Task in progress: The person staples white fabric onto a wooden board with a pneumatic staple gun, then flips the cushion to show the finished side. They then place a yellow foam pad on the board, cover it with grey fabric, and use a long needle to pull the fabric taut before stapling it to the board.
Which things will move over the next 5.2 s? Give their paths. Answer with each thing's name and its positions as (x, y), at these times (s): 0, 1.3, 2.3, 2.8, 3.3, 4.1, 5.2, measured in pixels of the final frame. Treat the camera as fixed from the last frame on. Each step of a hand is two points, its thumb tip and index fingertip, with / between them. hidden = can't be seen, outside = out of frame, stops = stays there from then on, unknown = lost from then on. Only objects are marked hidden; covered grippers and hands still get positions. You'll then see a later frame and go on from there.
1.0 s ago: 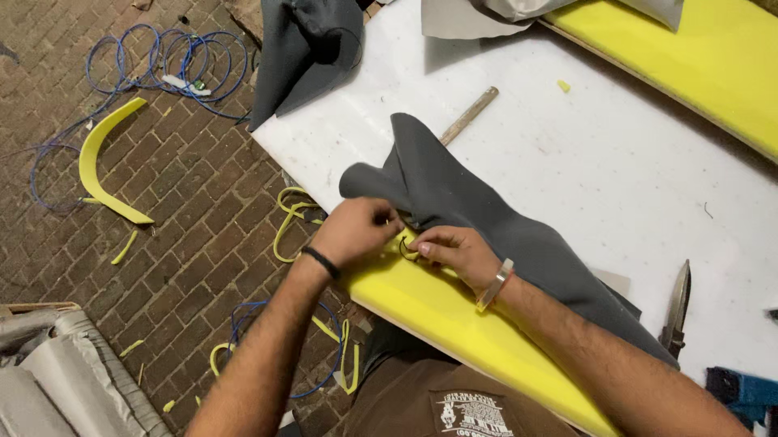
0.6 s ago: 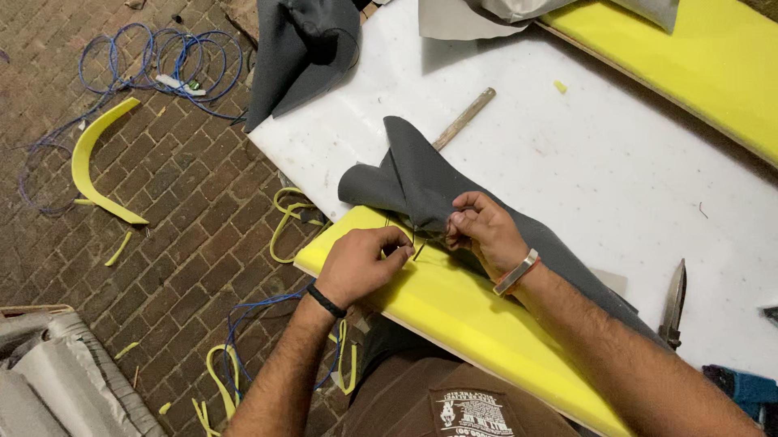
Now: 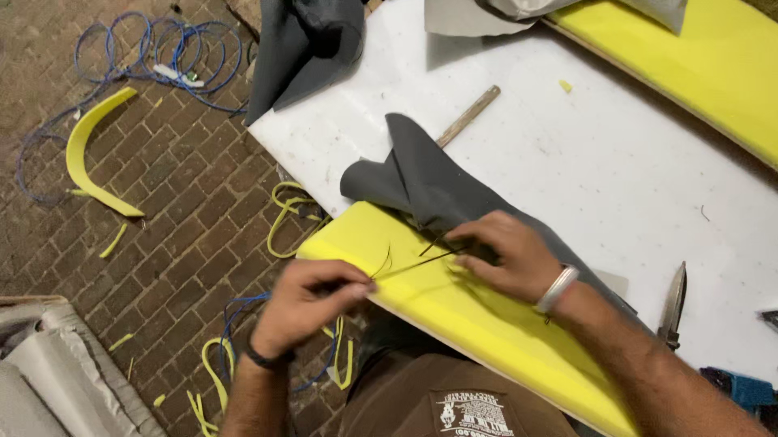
wooden board with yellow foam pad: (486, 322) (476, 327) (504, 355) (521, 383) (516, 376) (489, 314) (473, 315)
grey fabric cover: (480, 216) (483, 239) (488, 255) (484, 260) (482, 256) (481, 240) (480, 241)
long thin needle: (407, 267) (348, 111) (410, 40) stops
black thread: (387, 260) hidden hidden hidden hidden hidden (531, 357)
left hand: (362, 285)/(369, 283) (317, 143)/(330, 134) (442, 338)/(485, 307) (466, 363)/(506, 334) (479, 359)/(511, 334) (526, 321)/(538, 322) (469, 415)/(483, 406)
right hand: (458, 262)/(451, 238) (559, 338)/(561, 292) (548, 328)/(539, 300) (549, 319)/(536, 310) (552, 329)/(540, 320) (582, 344)/(556, 285) (581, 368)/(568, 294)

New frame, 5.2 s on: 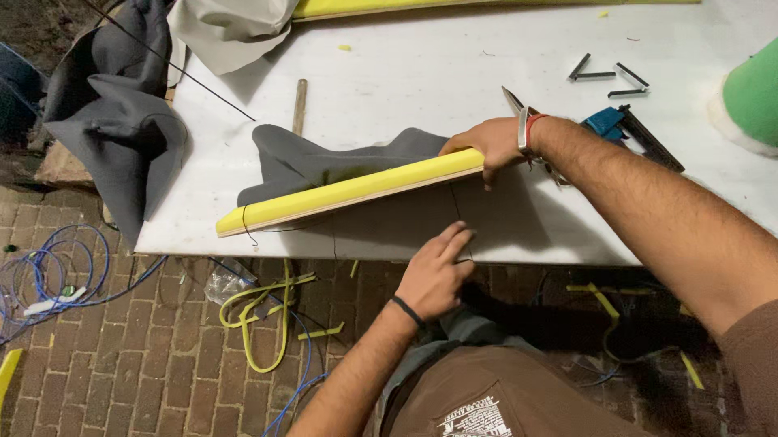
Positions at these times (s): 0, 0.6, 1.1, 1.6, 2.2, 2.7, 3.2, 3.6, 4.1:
wooden board with yellow foam pad: (365, 191) (368, 234) (354, 175) (360, 153) (372, 164) (379, 159) (380, 154) (364, 156) (395, 157)
grey fabric cover: (346, 160) (366, 169) (329, 142) (266, 126) (259, 146) (263, 150) (264, 144) (315, 129) (358, 129)
blue pneumatic staple gun: (626, 136) (626, 136) (626, 136) (599, 140) (463, 178) (463, 187) (557, 152) (585, 130) (586, 106)
black thread: (457, 212) (429, 177) (404, 147) (384, 112) (409, 121) (420, 125) (411, 125) (397, 131) hidden
left hand: (459, 291)/(462, 274) (487, 306)/(495, 294) (372, 91)/(385, 110) (348, 43)/(361, 57) (379, 66)/(386, 70) (386, 70)/(395, 72) (375, 60)/(383, 69) (375, 72)/(387, 90) (348, 259)/(341, 254)
right hand: (490, 189)/(444, 156) (493, 224)/(452, 193) (481, 146)/(477, 113) (586, 161)/(616, 135) (460, 205)/(470, 200) (461, 210)/(473, 205) (537, 177)/(547, 182) (562, 136)/(576, 113) (412, 186)/(392, 134)

